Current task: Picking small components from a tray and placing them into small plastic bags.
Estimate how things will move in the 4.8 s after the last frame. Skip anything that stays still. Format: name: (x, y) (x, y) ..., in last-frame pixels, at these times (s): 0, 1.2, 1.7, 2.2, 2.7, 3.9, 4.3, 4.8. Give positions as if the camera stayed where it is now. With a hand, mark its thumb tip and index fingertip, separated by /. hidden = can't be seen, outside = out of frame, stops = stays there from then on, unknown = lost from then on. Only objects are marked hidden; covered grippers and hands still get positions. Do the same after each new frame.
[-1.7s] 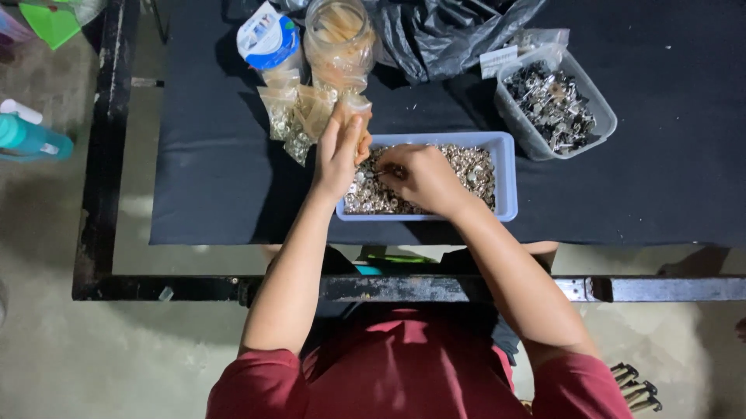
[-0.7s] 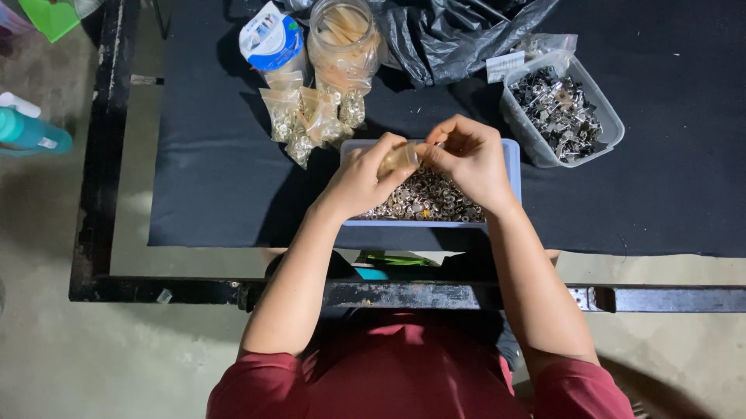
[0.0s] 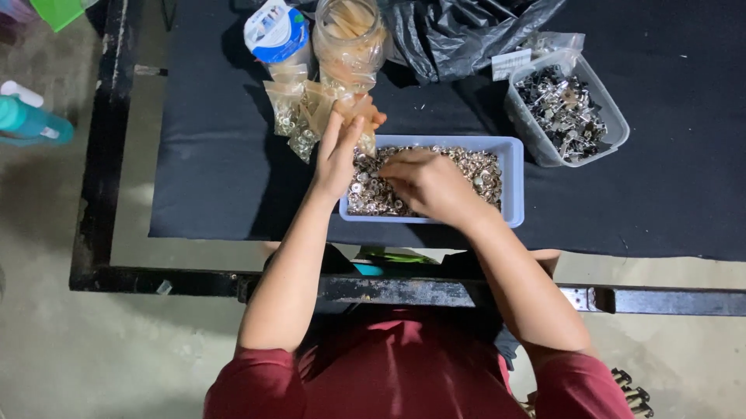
small clear plastic bag of metal parts: (361, 123) (349, 121) (353, 125) (391, 152) (346, 124) (349, 121) (367, 125) (393, 147)
left hand: (361, 115)/(365, 93) (345, 108)/(360, 111) (358, 112)/(358, 94) (417, 161)/(412, 135) (331, 106)/(361, 106) (340, 103)/(365, 108) (378, 128)/(384, 127) (407, 154)/(400, 151)
right hand: (391, 179)/(379, 178) (367, 159)/(374, 162) (414, 157)/(406, 146) (418, 142)/(416, 139) (405, 151)/(399, 147) (365, 176)/(374, 173) (419, 187)/(441, 190) (442, 171)/(438, 172)

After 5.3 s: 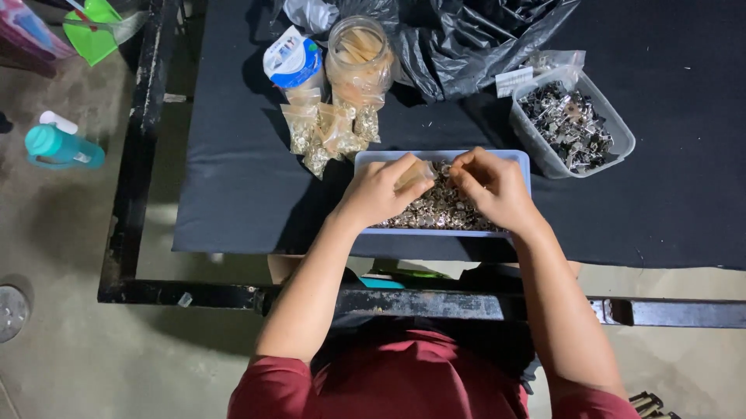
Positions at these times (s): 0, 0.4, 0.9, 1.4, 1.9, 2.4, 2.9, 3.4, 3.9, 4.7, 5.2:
small clear plastic bag of metal parts: (415, 176) (417, 186) (418, 190) (421, 183) (421, 182) (420, 180) (419, 181) (420, 183) (432, 240) (515, 218) (531, 174)
left hand: (426, 185)/(419, 170) (431, 201)/(429, 173) (431, 204)/(430, 177) (430, 196)/(424, 178) (431, 194)/(424, 177) (431, 193)/(422, 177) (429, 192)/(421, 178) (429, 190)/(425, 179) (445, 251)/(438, 241) (429, 198)/(457, 218) (462, 192)/(450, 213)
right hand: (454, 174)/(450, 172) (439, 178)/(440, 179) (436, 187)/(435, 182) (512, 159)/(500, 119) (505, 178)/(506, 147) (482, 165)/(492, 125) (514, 166)/(495, 147) (537, 240)/(542, 199) (520, 198)/(519, 179) (488, 226)/(490, 200) (494, 189)/(501, 175)

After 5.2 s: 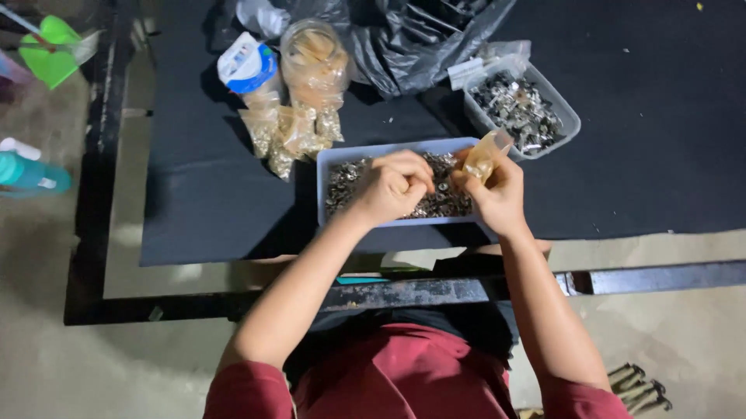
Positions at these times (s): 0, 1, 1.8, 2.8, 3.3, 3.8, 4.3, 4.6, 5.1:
small clear plastic bag of metal parts: (486, 156) (516, 154) (474, 160) (447, 150) (429, 164) (427, 174) (427, 170) (443, 159) (454, 165)
left hand: (422, 177)/(412, 199) (452, 184)/(467, 168) (414, 176)/(420, 166) (411, 166)/(418, 167) (411, 158)/(416, 155) (412, 167)/(422, 161) (406, 161)/(421, 152) (396, 154)/(408, 147) (408, 190)/(413, 180)
right hand: (454, 173)/(459, 159) (500, 163)/(507, 144) (462, 170)/(473, 172) (435, 159)/(450, 164) (418, 177)/(437, 174) (417, 185)/(436, 183) (419, 182)/(435, 176) (433, 171)/(447, 166) (454, 175)/(448, 170)

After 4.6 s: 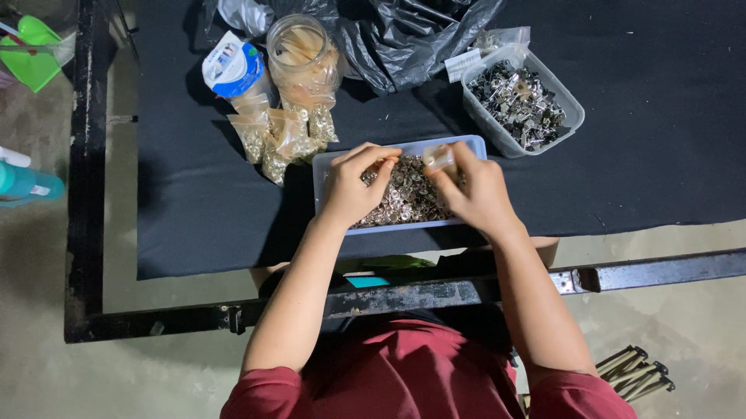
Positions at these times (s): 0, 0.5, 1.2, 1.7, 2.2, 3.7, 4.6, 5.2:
small clear plastic bag of metal parts: (441, 162) (453, 168) (440, 173) (457, 169) (454, 170) (451, 163) (495, 157) (469, 161)
left hand: (392, 160)/(404, 154) (406, 196)/(411, 184) (377, 167)/(398, 165) (385, 181)/(392, 169) (384, 182)/(390, 178) (391, 166)/(401, 167) (456, 212)/(452, 202) (415, 183)/(417, 175)
right hand: (431, 175)/(446, 169) (454, 179)/(447, 174) (445, 185)/(444, 174) (433, 166)/(435, 167) (427, 168)/(433, 167) (438, 173)/(443, 161) (482, 152)/(483, 150) (455, 161)/(456, 160)

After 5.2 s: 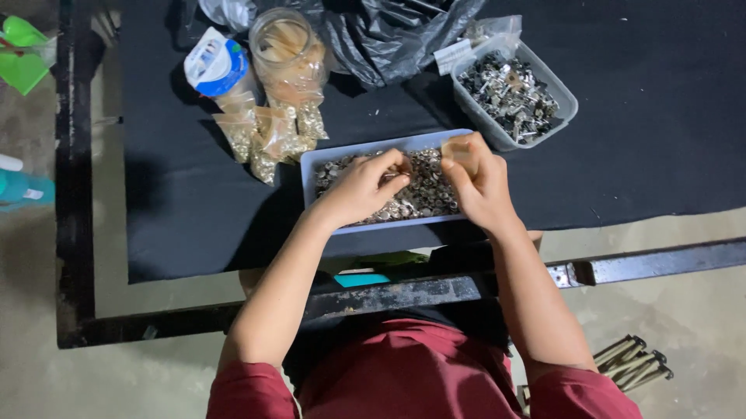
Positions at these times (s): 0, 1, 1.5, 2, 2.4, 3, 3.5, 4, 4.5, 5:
small clear plastic bag of metal parts: (459, 156) (427, 175) (419, 183) (458, 155) (478, 157) (472, 157) (467, 158) (437, 172) (418, 171) (404, 185)
left hand: (405, 180)/(408, 171) (395, 177)/(403, 169) (401, 177)/(409, 176) (415, 183)/(423, 179) (449, 211)/(448, 196) (457, 215)/(445, 196) (452, 210)/(440, 200) (407, 184)/(414, 178) (385, 181)/(387, 178) (384, 174)/(383, 182)
right hand: (446, 156)/(446, 155) (424, 191)/(437, 181) (406, 199)/(422, 181) (452, 168)/(453, 151) (474, 155)/(469, 171) (464, 158)/(463, 155) (460, 157)/(455, 160) (431, 183)/(438, 175) (416, 186)/(412, 176) (390, 206)/(393, 182)

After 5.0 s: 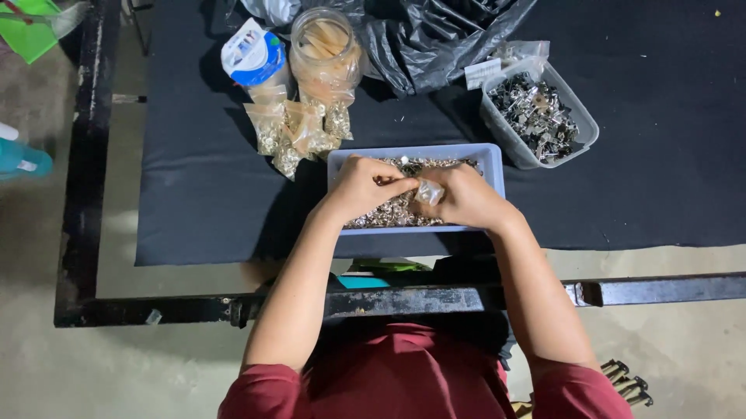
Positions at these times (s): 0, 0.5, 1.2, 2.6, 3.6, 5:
small clear plastic bag of metal parts: (429, 192) (424, 199) (463, 170) (444, 182) (437, 191) (449, 192)
left hand: (413, 179)/(410, 187) (407, 169)/(419, 152) (411, 183)/(406, 199) (399, 186)/(407, 172) (396, 187)/(412, 158) (405, 179)/(409, 182)
right hand: (413, 212)/(417, 188) (414, 224)/(413, 193) (452, 163)/(455, 177) (430, 177)/(438, 177) (422, 190)/(418, 181) (418, 194)/(418, 186)

